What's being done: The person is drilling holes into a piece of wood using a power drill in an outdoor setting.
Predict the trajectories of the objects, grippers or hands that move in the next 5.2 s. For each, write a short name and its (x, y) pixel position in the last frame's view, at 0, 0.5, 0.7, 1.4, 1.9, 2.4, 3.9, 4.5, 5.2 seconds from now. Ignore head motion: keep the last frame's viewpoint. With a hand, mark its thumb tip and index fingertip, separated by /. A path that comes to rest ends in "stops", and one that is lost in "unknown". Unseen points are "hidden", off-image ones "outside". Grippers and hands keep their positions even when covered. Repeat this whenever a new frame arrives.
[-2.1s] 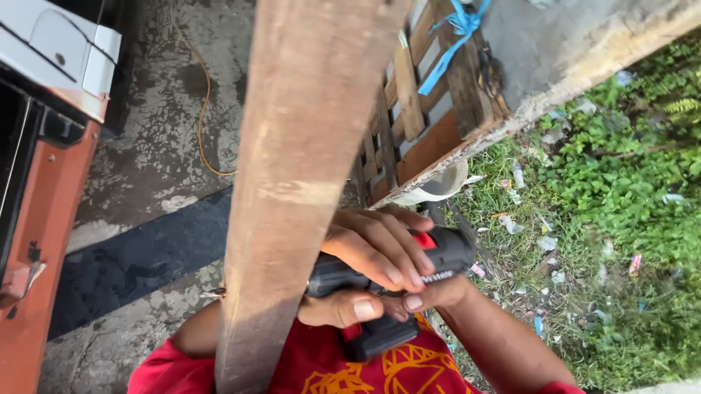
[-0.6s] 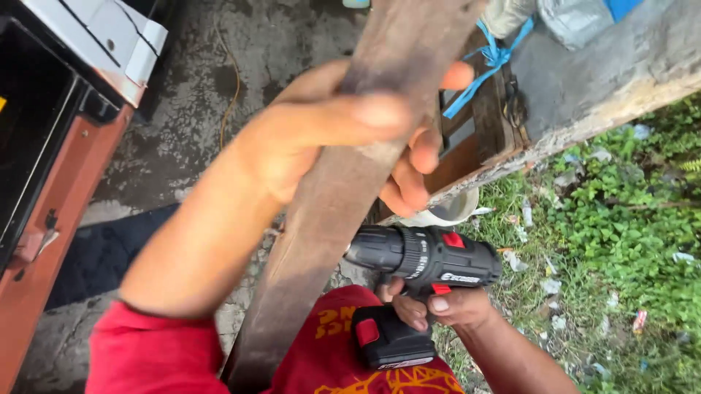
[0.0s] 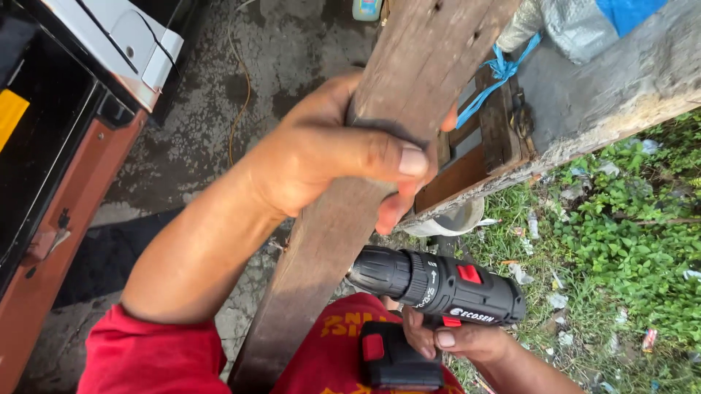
long brown wooden plank: (334, 224) (337, 212) (336, 222) (347, 219) (346, 162) (358, 201) (343, 241) stops
black and red cordless drill: (449, 298) (446, 287) (448, 296) (450, 298) (460, 251) (414, 263) (381, 270) (382, 267) (388, 269)
left hand: (410, 155)/(447, 117) (406, 155)/(450, 120) (403, 199)/(449, 160) (404, 179)/(446, 153) (372, 125)/(426, 91) (401, 155)/(384, 116) (369, 179)/(358, 167) (373, 181)/(363, 169) (377, 182)/(364, 169)
right hand: (444, 338)/(412, 315) (453, 334)/(410, 315) (451, 335)/(421, 315) (455, 338)/(429, 324) (456, 286)/(423, 256) (400, 282)/(392, 268) (370, 291)/(373, 286) (370, 289)/(373, 281) (376, 291)/(379, 286)

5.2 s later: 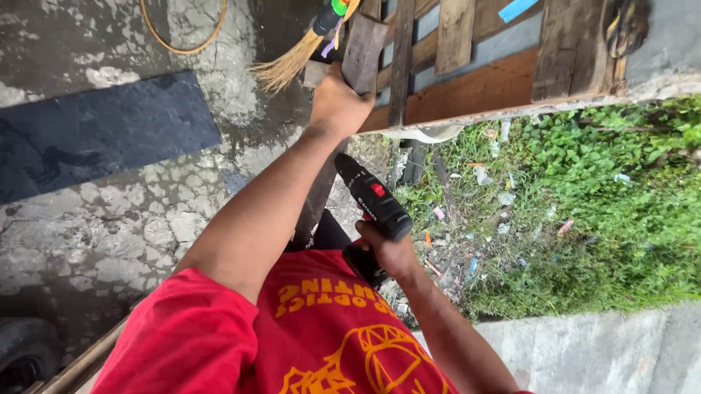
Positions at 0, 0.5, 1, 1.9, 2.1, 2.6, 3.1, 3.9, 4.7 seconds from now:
long brown wooden plank: (326, 175) (327, 174) (327, 174) (324, 175) (322, 174) (320, 172) (325, 176) (321, 174) (313, 166)
black and red cordless drill: (376, 205) (378, 205) (378, 204) (376, 202) (371, 202) (360, 200) (366, 201) (367, 198) (360, 182)
left hand: (370, 97)/(352, 74) (369, 94)/(351, 71) (369, 95)/(352, 72) (363, 93)/(348, 70) (357, 95)/(339, 73) (350, 98)/(330, 67) (359, 104)/(340, 77) (354, 99)/(330, 68) (338, 88)/(313, 65)
right hand: (361, 229)/(364, 222) (364, 226)/(379, 203) (365, 225)/(376, 204) (358, 226)/(364, 218) (353, 226)/(358, 222) (356, 223)/(366, 206) (359, 229)/(369, 207) (346, 220)/(356, 211) (343, 200)/(346, 198)

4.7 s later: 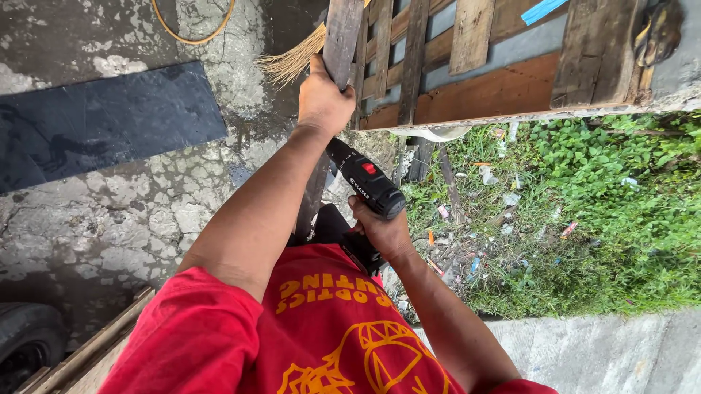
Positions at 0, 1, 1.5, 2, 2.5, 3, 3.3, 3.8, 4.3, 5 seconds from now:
right hand: (350, 202)/(354, 199) (350, 202)/(355, 200) (352, 208)/(356, 204) (356, 207)/(354, 203) (357, 214)/(358, 213) (356, 214)/(356, 206) (357, 215)/(355, 209) (357, 217)/(355, 210) (357, 215)/(356, 210) (353, 211)/(355, 206)

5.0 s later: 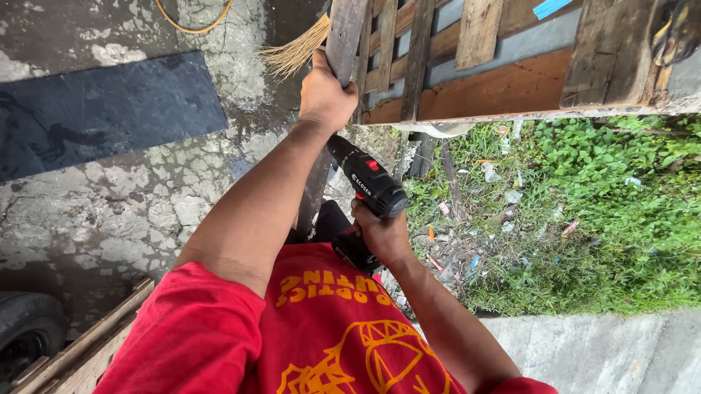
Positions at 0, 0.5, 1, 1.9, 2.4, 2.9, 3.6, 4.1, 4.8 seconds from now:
long brown wooden plank: (322, 164) (320, 163) (321, 163) (320, 161) (329, 164) hidden outside (616, 332) (575, 306)
black and red cordless drill: (369, 182) (366, 181) (364, 185) (365, 182) (377, 185) (520, 233) (564, 334) (513, 267) (522, 268)
right hand: (353, 208)/(355, 203) (350, 210)/(350, 193) (355, 215)/(355, 205) (352, 215)/(352, 207) (366, 217)/(365, 198) (487, 272)/(459, 207) (564, 364)/(519, 332) (528, 294)/(481, 275) (532, 295)/(488, 276)

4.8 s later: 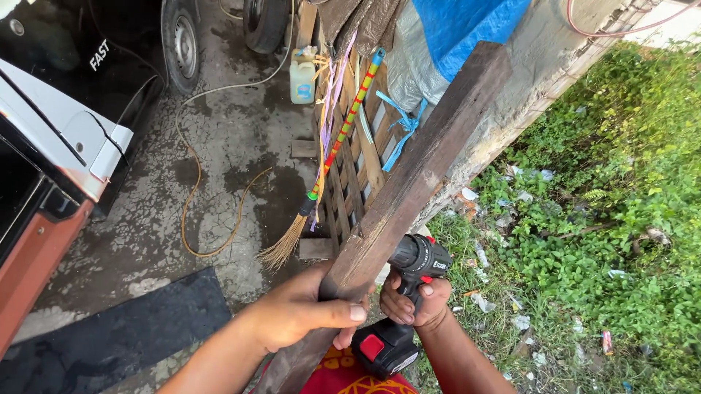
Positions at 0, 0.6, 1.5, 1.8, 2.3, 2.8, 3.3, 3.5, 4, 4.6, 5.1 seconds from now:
long brown wooden plank: (378, 232) (365, 238) (352, 225) (348, 218) (306, 215) (296, 230) (281, 239) (290, 256) (305, 278) (315, 288) (324, 286)
black and red cordless drill: (414, 274) (432, 284) (434, 287) (435, 286) (389, 281) (371, 277) (357, 296) (366, 283) (379, 304) (389, 314) (396, 305)
left hand: (358, 314)/(366, 295) (328, 267)/(333, 249) (347, 306)/(352, 264) (341, 279)/(348, 249) (313, 261)/(316, 244) (301, 264)/(304, 255) (274, 244)/(262, 211) (314, 181)/(281, 158) (327, 194)/(301, 176) (334, 198)/(312, 181) (344, 202)/(324, 199)
right hand: (431, 291)/(398, 286) (442, 314)/(401, 295) (441, 317)/(399, 294) (437, 318)/(399, 287) (387, 309)/(372, 273) (368, 305)/(352, 287) (354, 325)/(344, 299) (361, 313)/(352, 287) (375, 337)/(357, 324) (386, 344)/(379, 330) (396, 323)/(381, 317)

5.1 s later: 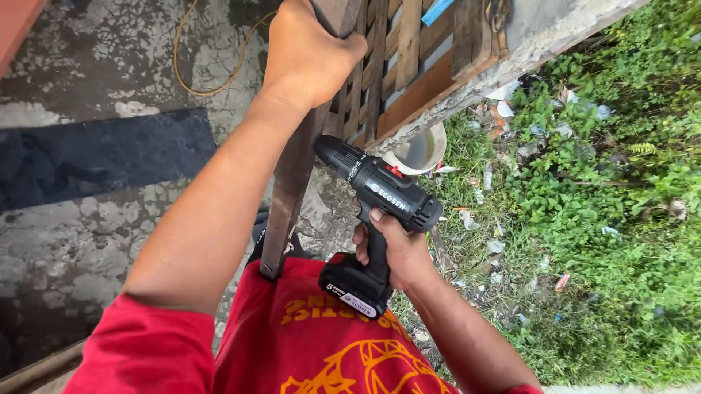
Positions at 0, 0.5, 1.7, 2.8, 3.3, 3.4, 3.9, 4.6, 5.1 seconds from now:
long brown wooden plank: (301, 148) (301, 154) (309, 158) (307, 160) (295, 167) (289, 164) (256, 177) (255, 182) (261, 174)
black and red cordless drill: (381, 193) (383, 199) (389, 202) (387, 207) (377, 210) (369, 213) (341, 214) (337, 211) (341, 207)
left hand: (352, 38)/(326, 27) (352, 42)/(326, 26) (362, 51)/(329, 16) (370, 54)/(340, 34) (348, 55)/(320, 35) (339, 55)/(307, 32) (287, 75)/(233, 29) (279, 80)/(230, 34) (287, 79)/(238, 34)
right hand: (374, 211)/(360, 201) (367, 231)/(356, 222) (370, 237)/(364, 229) (369, 243)/(368, 223) (357, 236)/(358, 226) (353, 240)/(354, 224) (330, 248)/(327, 227) (326, 248)/(325, 238) (332, 247)/(331, 236)

